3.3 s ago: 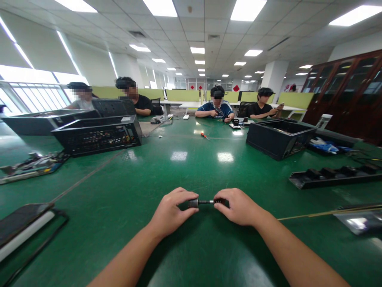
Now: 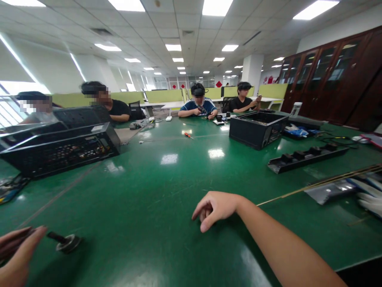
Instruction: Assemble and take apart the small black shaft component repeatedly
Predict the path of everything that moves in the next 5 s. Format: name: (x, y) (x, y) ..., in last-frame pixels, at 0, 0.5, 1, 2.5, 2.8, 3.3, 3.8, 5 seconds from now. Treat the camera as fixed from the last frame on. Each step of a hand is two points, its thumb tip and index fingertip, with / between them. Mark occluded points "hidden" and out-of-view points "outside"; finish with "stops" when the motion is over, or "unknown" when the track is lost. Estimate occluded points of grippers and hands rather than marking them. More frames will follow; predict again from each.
black shaft with grey cylindrical base: (66, 242) (83, 233) (94, 228) (182, 216) (182, 215) (181, 215) stops
small black coil spring: (207, 214) (207, 214) hidden (197, 212) (197, 211) stops
right hand: (202, 236)/(192, 223) (202, 237)/(190, 224) (198, 237)/(190, 223) (189, 220)/(188, 219) (189, 218)/(189, 217) (191, 217)/(190, 215) stops

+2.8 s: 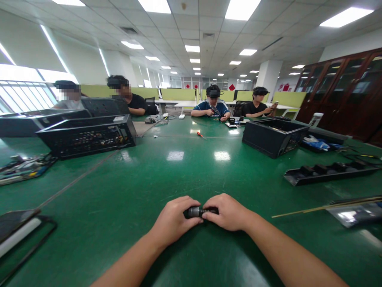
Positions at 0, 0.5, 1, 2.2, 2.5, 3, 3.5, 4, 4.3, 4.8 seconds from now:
black shaft with grey cylindrical base: (196, 212) (194, 212) (194, 210) (193, 209) (193, 209) (192, 208) (192, 207) (192, 207) stops
small black coil spring: (211, 210) (210, 210) (210, 209) (210, 209) (211, 209) (213, 207) (215, 206) (217, 206) stops
left hand: (200, 221)/(202, 209) (200, 220)/(200, 208) (200, 218)/(200, 207) (199, 217)/(198, 206) (199, 217)/(198, 206) (198, 216)/(197, 205) (197, 215)/(197, 204) stops
right hand: (203, 217)/(202, 216) (204, 215)/(203, 214) (205, 214)/(204, 213) (206, 214)/(205, 212) (207, 213)/(207, 212) (208, 212)/(207, 211) (209, 211)/(207, 209) (210, 210)/(209, 209) stops

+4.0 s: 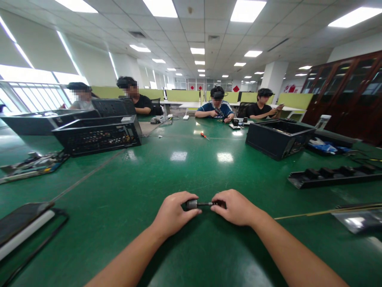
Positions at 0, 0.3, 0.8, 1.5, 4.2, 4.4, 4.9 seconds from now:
black shaft with grey cylindrical base: (195, 204) (194, 203) (194, 202) (152, 185) (114, 215) (186, 203) (199, 203)
left hand: (199, 211)/(199, 200) (199, 211)/(198, 200) (199, 210)/(198, 200) (156, 190)/(155, 181) (135, 217)/(133, 210) (188, 207)/(191, 199) (199, 208)/(204, 201)
right hand: (213, 208)/(211, 207) (213, 207)/(212, 207) (213, 207)/(213, 207) (216, 204)/(215, 203) (212, 235)/(202, 214) (211, 226)/(205, 192) (209, 217)/(207, 204)

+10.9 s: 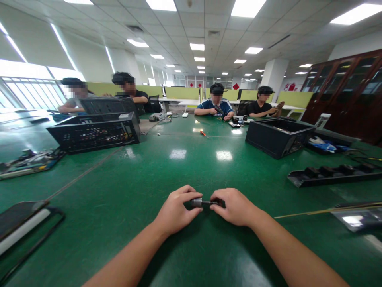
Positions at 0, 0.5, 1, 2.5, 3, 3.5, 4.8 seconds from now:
black shaft with grey cylindrical base: (198, 203) (197, 200) (197, 199) (194, 192) (149, 208) (64, 240) (64, 240)
small black coil spring: (218, 203) (220, 199) (220, 199) (233, 205) (226, 208) (218, 222) hidden
left hand: (199, 208)/(204, 197) (199, 206)/(203, 196) (198, 204)/(202, 194) (196, 195)/(196, 189) unknown
right hand: (212, 207)/(211, 203) (214, 205)/(212, 202) (214, 204)/(213, 201) (232, 215)/(230, 215) (226, 218)/(224, 215) (220, 240)/(211, 226) (216, 242)/(202, 223)

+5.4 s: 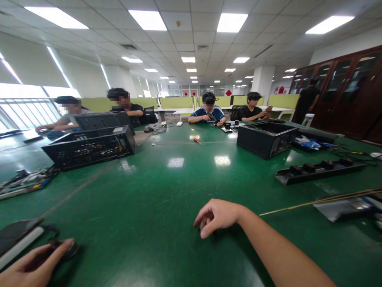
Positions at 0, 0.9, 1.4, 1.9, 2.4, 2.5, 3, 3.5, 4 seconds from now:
black shaft with grey cylindrical base: (138, 223) (188, 205) stops
right hand: (203, 244)/(194, 230) (199, 218)/(195, 197) (198, 213)/(195, 211) (198, 211)/(195, 210) stops

